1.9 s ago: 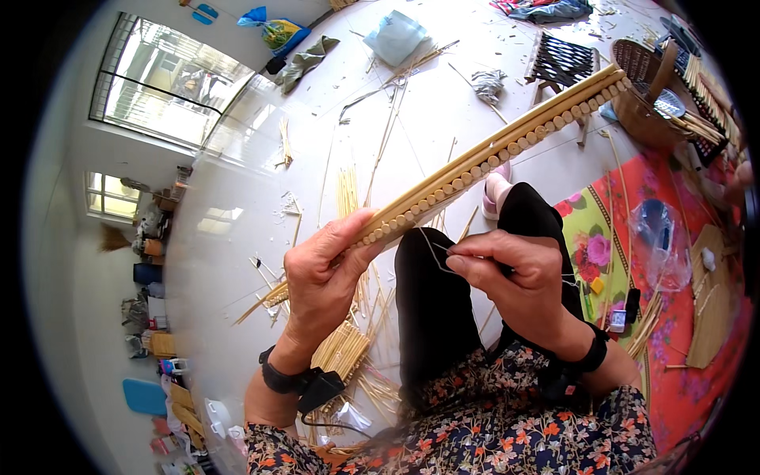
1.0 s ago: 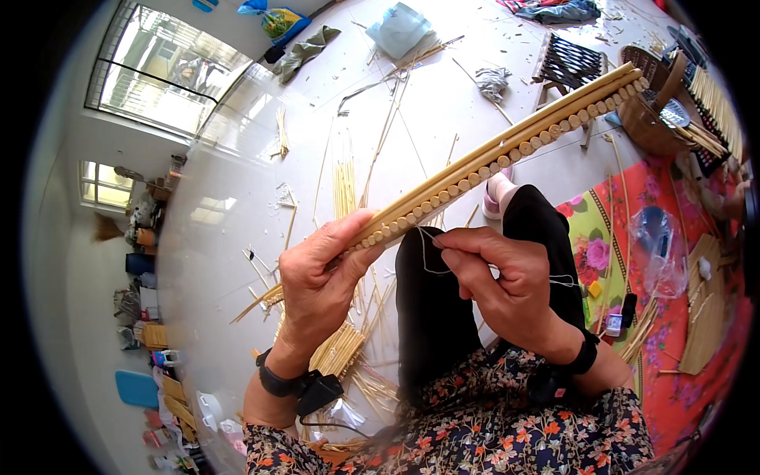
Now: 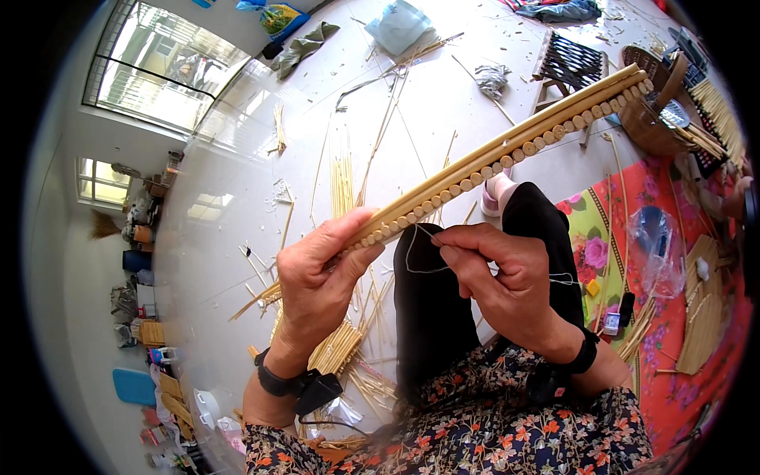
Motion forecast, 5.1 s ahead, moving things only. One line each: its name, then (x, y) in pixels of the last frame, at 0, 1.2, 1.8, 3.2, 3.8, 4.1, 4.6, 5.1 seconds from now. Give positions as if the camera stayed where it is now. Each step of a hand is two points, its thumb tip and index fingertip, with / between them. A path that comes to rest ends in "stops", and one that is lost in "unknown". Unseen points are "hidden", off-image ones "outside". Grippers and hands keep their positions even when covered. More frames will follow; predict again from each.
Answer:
square reed stalk mat: (461, 173) (465, 183) (469, 207) (464, 247) stops
needle with white thread: (426, 232) (431, 240) (457, 280) hidden hidden hidden hidden hidden
left hand: (375, 250)/(369, 210) (380, 255)/(372, 217) (405, 291)/(403, 260) (440, 345)/(449, 337) (441, 342)/(452, 332) (437, 347)/(452, 333) (438, 348)/(451, 332) (435, 345)/(444, 334)
right hand: (445, 252)/(438, 239) (454, 259)/(440, 246) (475, 291)/(461, 283) (502, 342)/(508, 363) (503, 346)/(506, 359) (507, 345)/(511, 364) (498, 358)/(506, 371) (501, 357)/(497, 368)

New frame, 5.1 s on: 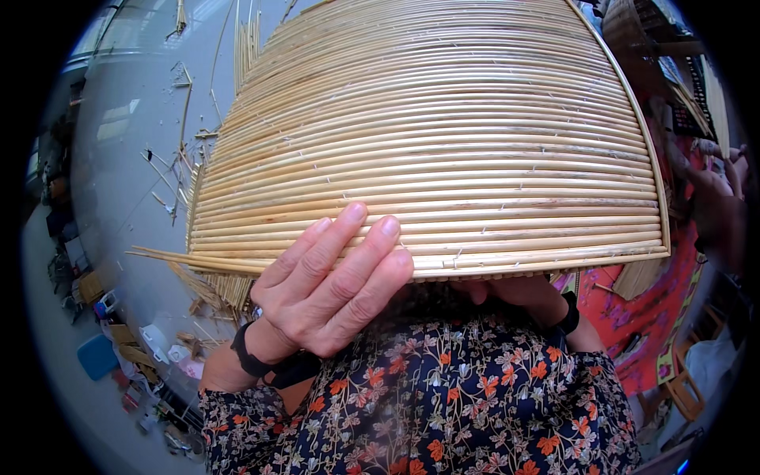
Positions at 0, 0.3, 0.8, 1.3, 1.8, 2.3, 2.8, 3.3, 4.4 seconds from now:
square reed stalk mat: (427, 119) (428, 119) (428, 119) (426, 121) (452, 114) (460, 71) (455, 65) (453, 68) (425, 101)
needle with white thread: hidden hidden hidden hidden hidden (450, 201) (432, 187) hidden hidden
left hand: (377, 267)/(392, 252) (378, 269)/(394, 254) (376, 265)/(393, 253) (379, 273)/(406, 252) (343, 226)/(350, 211) (341, 198)/(346, 154) (336, 194)/(338, 143) (340, 200)/(339, 154) (381, 259)/(394, 235)
right hand: (459, 268)/(452, 279) (455, 267)/(445, 280) (454, 262)/(434, 273) (455, 270)/(440, 265) (462, 276)/(451, 274) (472, 221)/(452, 214) (451, 204)/(430, 198) (449, 210)/(429, 202) (460, 273)/(448, 237)

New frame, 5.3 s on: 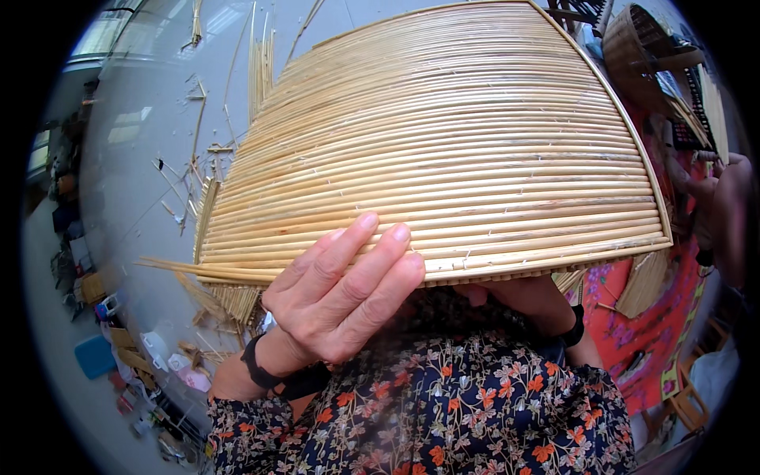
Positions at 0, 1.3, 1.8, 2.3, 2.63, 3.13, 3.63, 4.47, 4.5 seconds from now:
square reed stalk mat: (430, 133) (448, 132) (474, 108) (481, 83) (477, 80) (482, 81) (475, 112) (447, 128) (447, 128)
needle with white thread: hidden hidden (448, 243) (429, 192) (427, 188) (433, 190) (464, 264) hidden hidden
left hand: (394, 274)/(410, 255) (374, 256)/(387, 239) (351, 223)/(364, 176) (337, 194)/(335, 140) (333, 195)/(330, 138) (344, 199)/(338, 141) (389, 240)/(405, 213) (401, 262)/(420, 238) (401, 262)/(419, 238)
right hand: (462, 267)/(455, 276) (478, 254)/(469, 245) (468, 255)/(456, 260) (453, 219)/(437, 220) (448, 214)/(430, 214) (455, 217)/(438, 219) (482, 255)/(460, 253) (479, 274)/(468, 257) (479, 274)/(468, 256)

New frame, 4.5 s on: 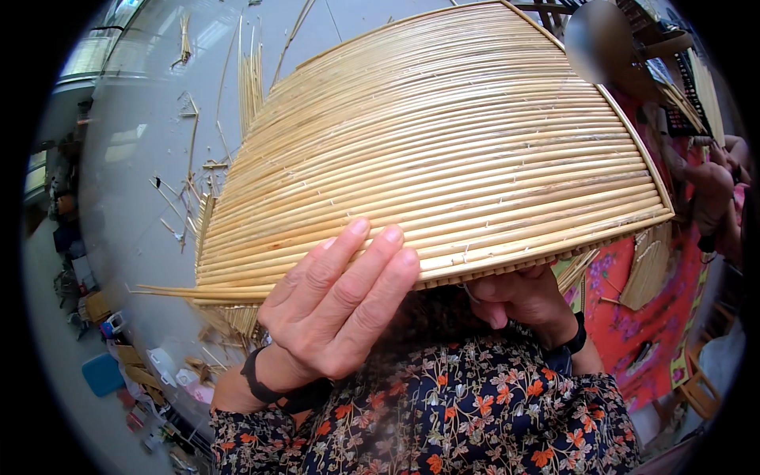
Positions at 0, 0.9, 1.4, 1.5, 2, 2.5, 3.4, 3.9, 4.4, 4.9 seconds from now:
square reed stalk mat: (425, 140) (423, 145) (422, 147) (423, 149) (423, 151) (427, 150) (417, 150) (407, 152) (407, 152) (396, 157)
left hand: (387, 276)/(403, 252) (384, 285)/(403, 269) (389, 291)/(407, 270) (390, 291)/(410, 272) (389, 289)/(405, 274) (396, 290)/(405, 274) (394, 290)/(410, 267) (388, 282)/(405, 268) (387, 282)/(407, 257) (388, 279)/(408, 262)
right hand: (469, 282)/(458, 265) (460, 283)/(443, 277) (457, 285)/(451, 296) (463, 281)/(462, 305) (460, 280)/(464, 306) (466, 281)/(457, 293) (463, 290)/(439, 284) (464, 297)/(453, 254) (501, 287)/(458, 272) (487, 266)/(479, 244)

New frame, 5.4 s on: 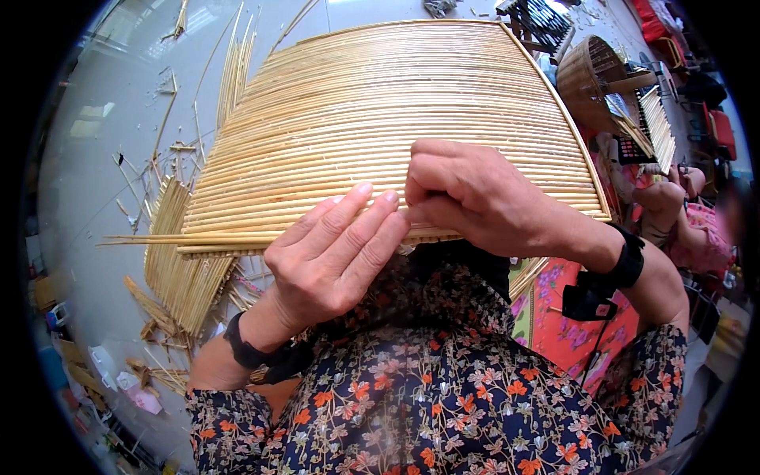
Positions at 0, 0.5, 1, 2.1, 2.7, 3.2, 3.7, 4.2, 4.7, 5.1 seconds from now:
square reed stalk mat: (389, 131) (389, 132) (392, 125) (378, 131) (370, 135) (370, 136) (365, 141) (367, 143) (364, 139) (357, 132)
needle with white thread: (406, 210) hidden hidden (396, 168) (438, 162) (435, 239) (439, 244) (428, 231) hidden hidden
left hand: (380, 232)/(398, 211) (386, 232)/(406, 213) (387, 239)/(405, 220) (383, 233)/(394, 219) (380, 240)/(394, 222) (381, 245)/(389, 224) (383, 251)/(389, 232) (383, 251)/(391, 235) (381, 245)/(392, 222) (376, 227)/(381, 209)
right hand: (406, 208)/(418, 192) outside outside (393, 159)/(412, 172) (463, 141)/(437, 132) (464, 229)/(465, 220) (482, 242)/(476, 228) (475, 248)/(485, 236) (460, 218)/(457, 210) (454, 211)/(462, 198)

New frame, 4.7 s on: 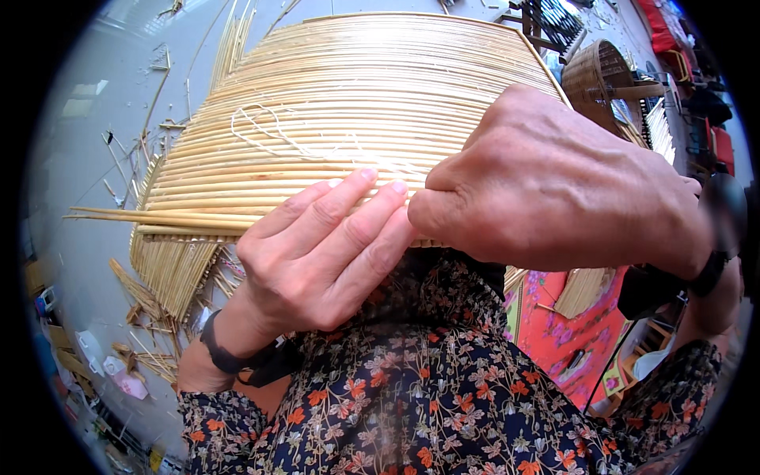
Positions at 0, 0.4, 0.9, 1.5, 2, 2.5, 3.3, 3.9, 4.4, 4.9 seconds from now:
square reed stalk mat: (368, 119) (362, 111) (363, 104) (363, 107) (373, 100) (435, 99) (452, 98) (449, 98) (444, 100) (443, 106)
needle with white thread: hidden hidden hidden hidden hidden hidden hidden (443, 202) (464, 226) (514, 242)
left hand: (382, 237)/(395, 212) (376, 217)/(383, 198) (367, 211)/(381, 183) (370, 208)/(387, 182) (372, 201)/(384, 176) (399, 198)/(427, 170) (394, 192)/(420, 165) (396, 182)/(421, 153) (395, 185)/(415, 165) (394, 199)/(415, 180)
right hand: (472, 213)/(472, 204) (467, 205)/(478, 191) (438, 200)/(450, 187) (442, 196)/(440, 179) (423, 202)/(410, 174) (446, 230)/(436, 203) (409, 208)/(411, 179) (442, 219)/(445, 218) (506, 207)/(496, 214) (548, 226)/(542, 225)

